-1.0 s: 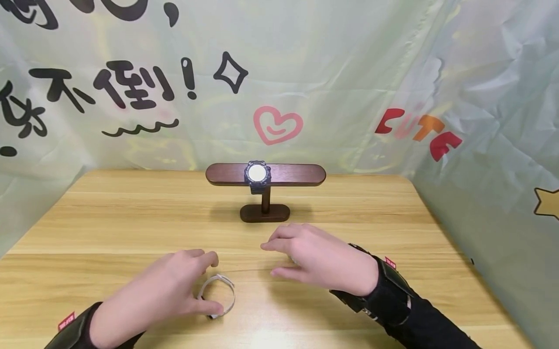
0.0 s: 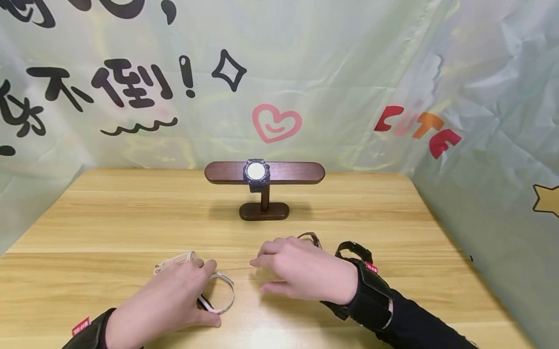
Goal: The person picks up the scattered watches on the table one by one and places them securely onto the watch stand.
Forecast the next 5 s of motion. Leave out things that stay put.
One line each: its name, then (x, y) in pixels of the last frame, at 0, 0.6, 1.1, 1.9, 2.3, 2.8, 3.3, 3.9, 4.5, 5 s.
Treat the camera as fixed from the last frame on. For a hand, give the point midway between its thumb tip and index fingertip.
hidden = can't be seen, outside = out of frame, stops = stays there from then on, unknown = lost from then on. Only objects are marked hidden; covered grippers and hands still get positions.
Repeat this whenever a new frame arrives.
white fitness band with black screen: (216, 293) (217, 287) (225, 275) (229, 257) (230, 257) (233, 257) (230, 250) (232, 249) (238, 253) (240, 255)
left hand: (219, 307) (219, 301) (228, 279) (232, 260) (236, 258) (241, 257) (236, 254) (236, 252) (239, 256) (239, 258)
right hand: (261, 279) (261, 279) (259, 276) (258, 269) (256, 268) (253, 269) (256, 252) (250, 245) (243, 256) (244, 257)

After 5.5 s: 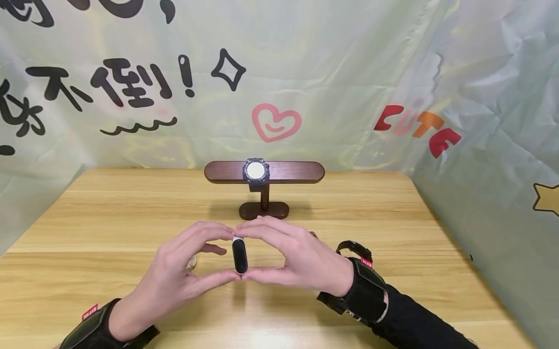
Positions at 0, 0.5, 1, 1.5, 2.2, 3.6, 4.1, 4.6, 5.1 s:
white fitness band with black screen: (239, 255) (242, 255) (252, 240) (264, 223) (279, 206) (309, 180) (323, 171) (332, 167) (332, 170)
left hand: (240, 257) (241, 257) (223, 218) (215, 186) (217, 175) stops
right hand: (244, 257) (246, 257) (256, 243) (267, 226) (283, 207) (315, 183) (330, 173) (338, 169) (337, 170)

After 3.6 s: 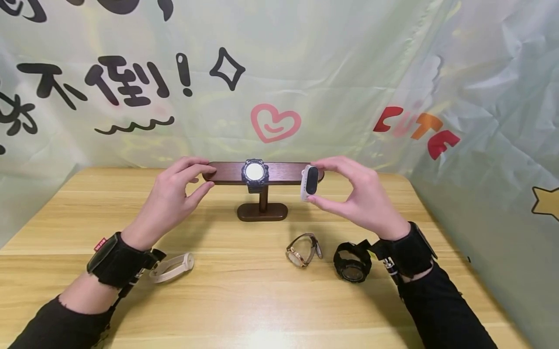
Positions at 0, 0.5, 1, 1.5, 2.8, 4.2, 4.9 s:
white fitness band with black screen: (309, 182) (323, 173) (332, 169) (332, 171) (318, 177) (292, 174) (280, 174)
right hand: (316, 184) (331, 175) (339, 170) (337, 172) (323, 178) (295, 176) (283, 175)

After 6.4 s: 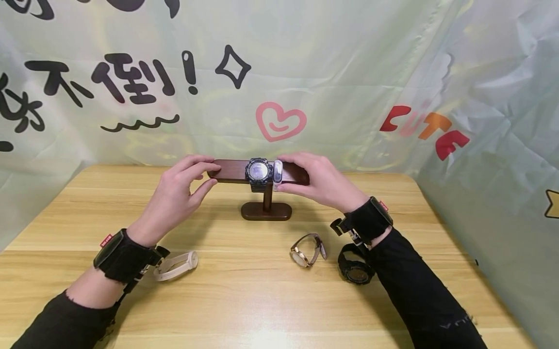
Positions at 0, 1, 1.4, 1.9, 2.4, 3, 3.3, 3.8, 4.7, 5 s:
rose-gold watch with white dial: (307, 251) (307, 251) (307, 251) (307, 251) (307, 251) (307, 252) (308, 252) (307, 256) (299, 247) (296, 243)
left hand: (220, 175) (221, 178) (225, 183) (239, 198) (258, 220) (262, 226) (263, 227) (264, 229) stops
right hand: (280, 175) (309, 202) (305, 221) (304, 237) (304, 244) (305, 246) (307, 244) (307, 244) (303, 235) (300, 230)

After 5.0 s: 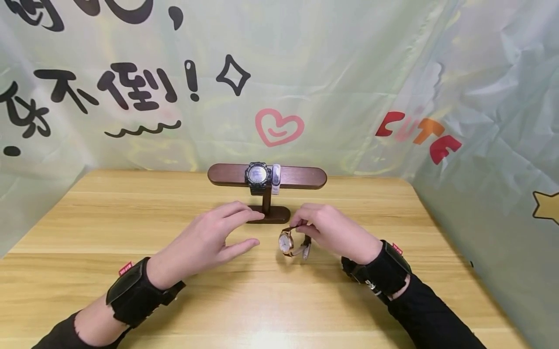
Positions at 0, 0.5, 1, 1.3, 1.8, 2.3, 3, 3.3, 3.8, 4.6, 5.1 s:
rose-gold watch with white dial: (293, 243) (287, 238) (282, 236) (280, 236) (275, 239) (273, 242) (272, 242) (271, 242) (264, 234) (234, 202) (220, 189)
left hand: (265, 232) (269, 235) (270, 236) (272, 237) (275, 239) (278, 243) (278, 245) (278, 246) (268, 237) (238, 203) (223, 191)
right hand: (298, 231) (297, 227) (294, 224) (292, 225) (288, 226) (285, 228) (282, 231) (282, 230) (292, 217) (321, 186) (325, 182)

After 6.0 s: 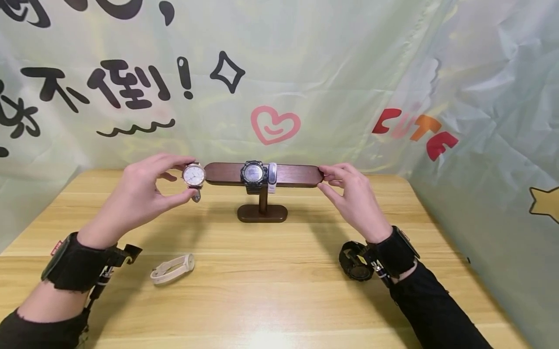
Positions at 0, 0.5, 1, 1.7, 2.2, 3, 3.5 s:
rose-gold watch with white dial: (194, 175) (195, 173) (202, 171) (207, 172) (209, 172) (220, 172) (229, 173)
left hand: (198, 178) (200, 174) (206, 174) (212, 175) (214, 174) (225, 175) (234, 174)

